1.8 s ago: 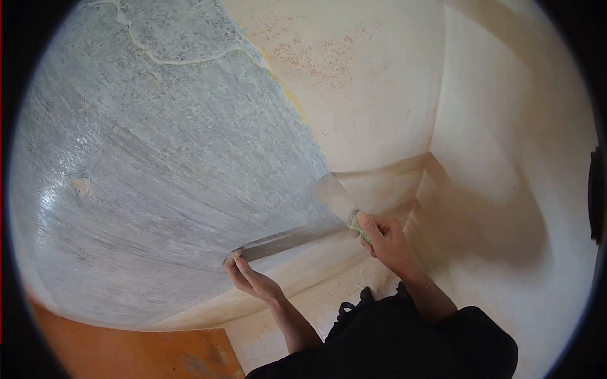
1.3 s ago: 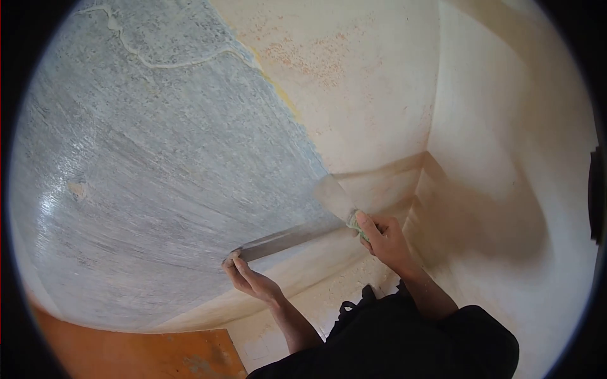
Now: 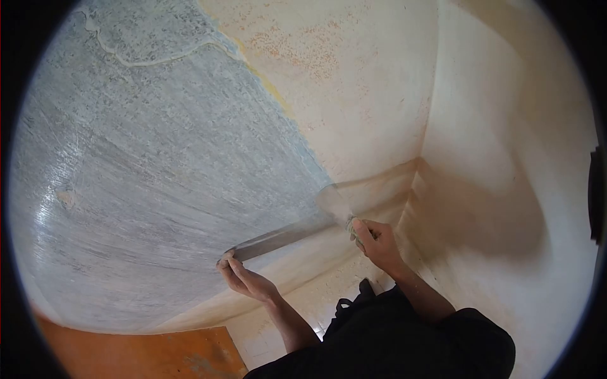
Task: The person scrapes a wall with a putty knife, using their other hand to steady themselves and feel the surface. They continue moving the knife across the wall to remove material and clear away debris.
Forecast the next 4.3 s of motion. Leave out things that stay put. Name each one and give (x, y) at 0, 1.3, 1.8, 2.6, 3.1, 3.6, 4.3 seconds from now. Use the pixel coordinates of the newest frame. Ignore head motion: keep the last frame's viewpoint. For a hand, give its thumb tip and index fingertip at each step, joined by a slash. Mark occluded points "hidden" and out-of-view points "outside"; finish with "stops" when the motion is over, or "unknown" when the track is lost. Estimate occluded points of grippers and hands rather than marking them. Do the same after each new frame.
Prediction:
putty knife with green handle: (343, 214) (340, 208) (337, 205) (333, 205) (326, 204) stops
left hand: (229, 261)/(235, 253) (229, 262)/(234, 252) (229, 265)/(234, 254) (230, 264)/(236, 254) (230, 264)/(235, 252) (231, 262)/(236, 252) (237, 255)/(197, 259)
right hand: (356, 221)/(354, 242) (355, 220)/(356, 239) (351, 219)/(354, 238) (351, 218)/(351, 239) (344, 223)/(343, 240) (342, 224)/(342, 241) (339, 224)/(339, 246)

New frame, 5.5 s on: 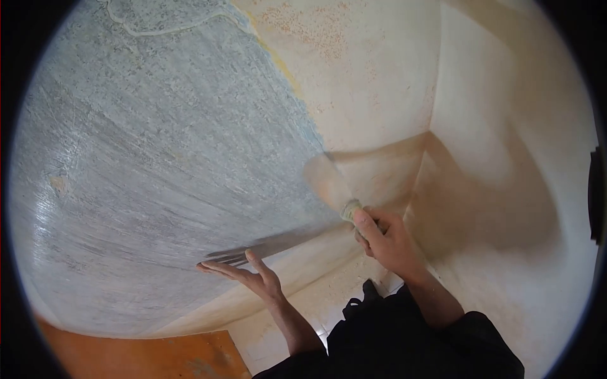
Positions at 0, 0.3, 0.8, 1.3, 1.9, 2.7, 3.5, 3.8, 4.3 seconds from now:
putty knife with green handle: (340, 197) (341, 193) (345, 194) (344, 190) (332, 179) (336, 182) (333, 178) stops
right hand: (356, 215)/(354, 240) (360, 212)/(357, 236) (364, 210)/(360, 234) (361, 205)/(360, 229) (353, 198)/(353, 227) (352, 200)/(357, 229) (351, 202)/(350, 230) (350, 196)/(350, 225) (357, 189)/(352, 226)

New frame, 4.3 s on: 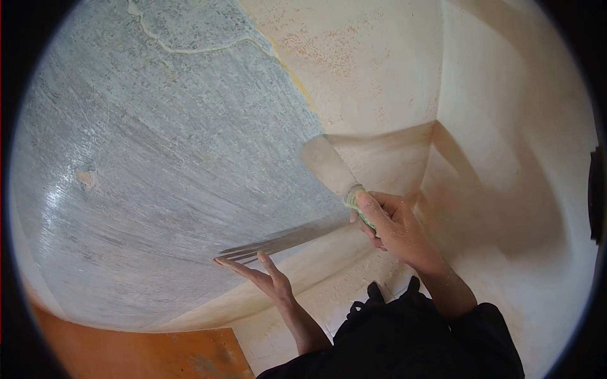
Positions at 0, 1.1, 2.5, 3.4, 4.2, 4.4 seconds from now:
putty knife with green handle: (342, 183) (331, 172) (339, 180) (341, 154) (345, 200) (354, 211)
right hand: (361, 194)/(357, 227) (351, 189)/(349, 220) (356, 192)/(353, 225) (361, 170)/(364, 194) (355, 216)/(356, 228) (364, 226)/(364, 238)

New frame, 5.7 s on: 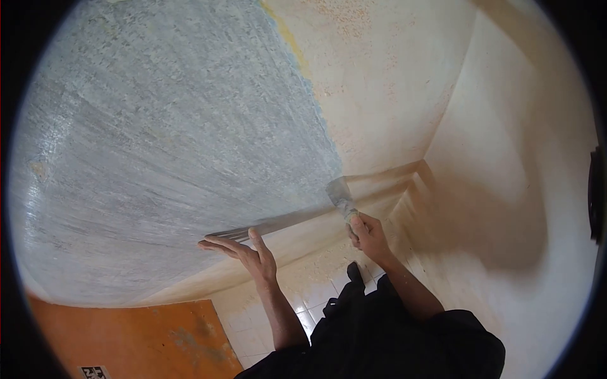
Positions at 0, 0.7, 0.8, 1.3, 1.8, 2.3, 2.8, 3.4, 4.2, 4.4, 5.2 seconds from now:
putty knife with green handle: (345, 205) (344, 205) (340, 202) (348, 201) (345, 194) (343, 196) (342, 200) (337, 190) (335, 190) (338, 196) (342, 195)
left hand: (251, 230)/(205, 238) (209, 176)/(164, 162) (201, 186)/(163, 170) (200, 191)/(156, 176) stops
right hand: (352, 217)/(349, 232) (351, 215)/(347, 234) (349, 214)/(346, 234) (358, 213)/(360, 232) (355, 209)/(356, 223) (352, 206)/(356, 228) (352, 209)/(354, 233) (354, 203)/(352, 229) (350, 204)/(348, 228) (350, 203)/(348, 228) (350, 211)/(351, 221)

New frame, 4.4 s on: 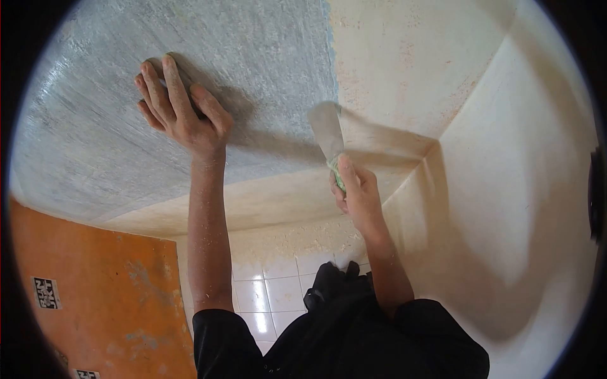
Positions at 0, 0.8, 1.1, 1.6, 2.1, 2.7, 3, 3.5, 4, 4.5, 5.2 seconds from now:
putty knife with green handle: (332, 145) (336, 153) (332, 150) (331, 155) (329, 147) (328, 140) (330, 143) (331, 155) (333, 150) (331, 145) (322, 132)
right hand: (342, 154)/(332, 183) (339, 170)/(336, 183) (335, 166)/(328, 185) (335, 165)/(329, 189) (337, 160)/(330, 187) (335, 160)/(331, 187) (337, 158)/(335, 189) (336, 165)/(333, 197) (339, 158)/(334, 191) (336, 151)/(332, 182) (329, 149)/(319, 177)

